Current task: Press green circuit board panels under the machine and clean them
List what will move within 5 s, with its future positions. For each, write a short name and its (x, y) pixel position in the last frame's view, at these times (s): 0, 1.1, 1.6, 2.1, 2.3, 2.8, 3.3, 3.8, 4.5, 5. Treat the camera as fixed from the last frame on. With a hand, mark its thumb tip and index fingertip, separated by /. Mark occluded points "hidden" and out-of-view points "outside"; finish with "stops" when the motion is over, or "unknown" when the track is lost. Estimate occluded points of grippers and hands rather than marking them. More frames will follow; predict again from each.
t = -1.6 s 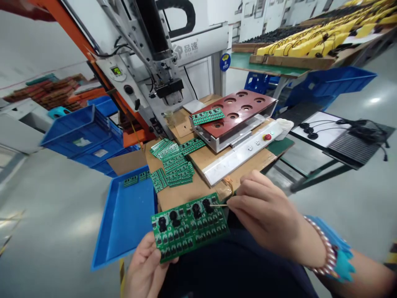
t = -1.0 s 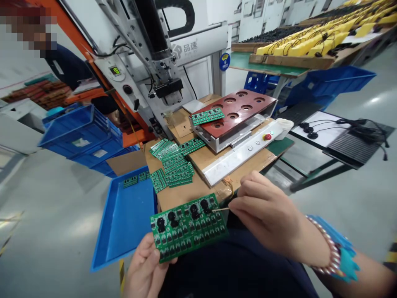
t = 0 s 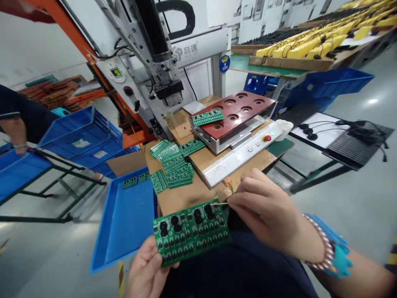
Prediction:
green circuit board panel: (192, 232) (192, 230) (191, 231) (191, 231) (191, 231) (190, 227) (190, 227) (191, 222) (193, 229) (194, 229)
thin wooden stick: (221, 204) (220, 209) (221, 203) (218, 210) (220, 209) (222, 209) (220, 210) (217, 214) (194, 215) (194, 219)
left hand: (164, 248)/(166, 238) (161, 249)/(162, 235) (162, 251)/(166, 235) (161, 252)/(163, 238) (162, 252)/(166, 236) (159, 247)/(165, 235) (159, 246)/(164, 236) (161, 248)/(164, 230) (165, 257)/(170, 237) (167, 259)/(171, 238)
right hand: (237, 205)/(230, 209) (236, 208)/(228, 215) (236, 206)/(229, 209) (233, 209)/(226, 215) (236, 209)/(228, 214) (237, 210)/(230, 215) (235, 211)/(229, 217) (235, 216)/(225, 218) (212, 216)/(202, 219) (210, 219)/(201, 223)

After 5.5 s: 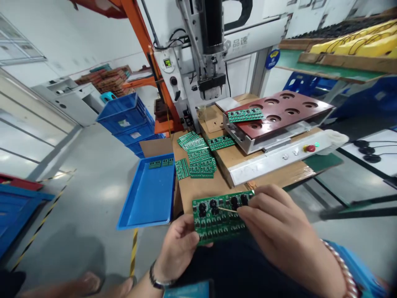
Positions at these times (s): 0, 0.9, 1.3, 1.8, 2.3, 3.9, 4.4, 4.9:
green circuit board panel: (224, 217) (229, 223) (228, 222) (226, 219) (210, 203) (163, 176) (169, 170) (167, 169)
thin wooden stick: (230, 210) (223, 212) (222, 211) (226, 213) (266, 183) hidden hidden (194, 166)
left hand: (199, 235)/(201, 222) (203, 242)/(207, 230) (204, 241)/(206, 229) (201, 234)/(203, 221) (182, 218)/(182, 208) (155, 177)/(156, 177) (161, 170)/(161, 171) (154, 164)/(153, 164)
right hand: (247, 216)/(237, 217) (243, 216)/(232, 220) (242, 215)/(232, 219) (246, 217)/(236, 222) (276, 195)/(276, 195) unknown

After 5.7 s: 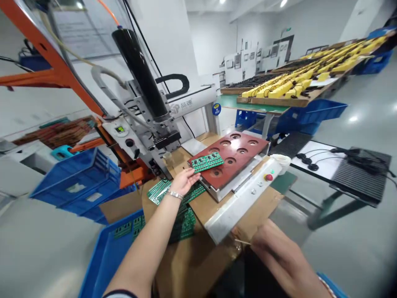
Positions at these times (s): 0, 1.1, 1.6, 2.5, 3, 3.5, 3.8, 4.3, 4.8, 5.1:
green circuit board panel: (207, 161) outside outside outside outside outside outside outside outside outside
thin wooden stick: (244, 242) outside outside outside outside outside outside outside outside outside
left hand: (191, 166)/(194, 165) outside outside outside outside outside outside outside outside outside
right hand: (260, 249)/(254, 253) outside outside outside outside outside outside outside outside outside

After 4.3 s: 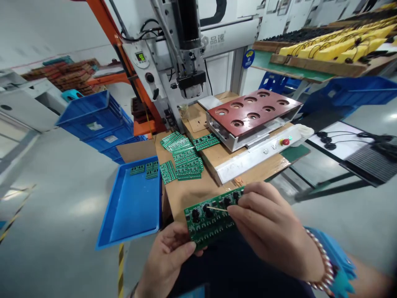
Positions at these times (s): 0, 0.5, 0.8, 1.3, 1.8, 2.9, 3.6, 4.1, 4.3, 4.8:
left hand: (198, 242)/(194, 235) (196, 243)/(193, 235) (197, 243)/(192, 234) (196, 241)/(192, 233) (197, 242)/(192, 233) (196, 238)/(190, 228) (197, 241)/(191, 232) (196, 239)/(190, 231) (195, 239)/(190, 229) (195, 240)/(188, 228)
right hand: (238, 217)/(230, 219) (239, 216)/(228, 216) (239, 215)/(230, 214) (240, 217)/(230, 218) (237, 217)/(227, 218) (239, 221)/(235, 228) (236, 221)/(231, 227) (238, 222)/(236, 230) (241, 221)/(234, 225) (242, 219)/(235, 222)

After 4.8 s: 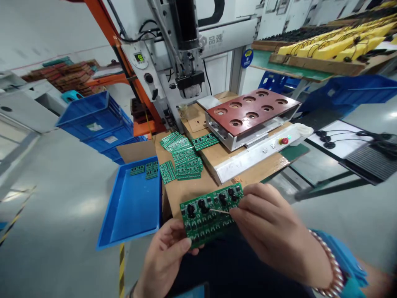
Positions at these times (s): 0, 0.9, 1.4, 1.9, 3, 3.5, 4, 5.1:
green circuit board panel: (213, 214) (219, 223) stops
thin wooden stick: (221, 212) (214, 213) (214, 219) (211, 217) (213, 222) (214, 226) (209, 225) (212, 220)
left hand: (193, 238)/(187, 227) (197, 245)/(195, 238) stops
right hand: (239, 217)/(232, 220) (234, 218)/(223, 220) (234, 223)/(231, 233) (231, 222)/(227, 230) (233, 226)/(230, 236) (234, 231)/(231, 241) (228, 230)/(227, 238) (232, 222)/(229, 232)

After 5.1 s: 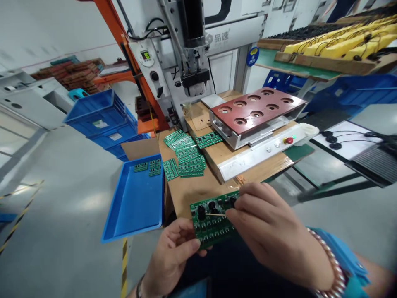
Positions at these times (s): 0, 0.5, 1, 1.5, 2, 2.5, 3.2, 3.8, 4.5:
green circuit board panel: (221, 219) (223, 221) (222, 221) (222, 219) (211, 216) (212, 216) (212, 219) stops
thin wooden stick: (217, 214) (216, 212) (219, 210) (219, 218) (242, 204) (240, 200) (237, 200) (238, 204) (240, 200)
left hand: (201, 240)/(198, 232) (201, 242)/(198, 234) (201, 242)/(198, 234) (199, 242)/(197, 232) (186, 232)/(184, 227) (187, 232)/(187, 226) (187, 234)/(186, 228) (185, 233)/(185, 226) (185, 236)/(185, 230)
right hand: (236, 217)/(233, 226) (237, 216)/(227, 219) (239, 217)/(229, 219) (240, 223)/(234, 231) (265, 210)/(254, 212) (261, 206)/(250, 207) (257, 206)/(247, 206) (260, 210)/(249, 212) (260, 208)/(249, 209)

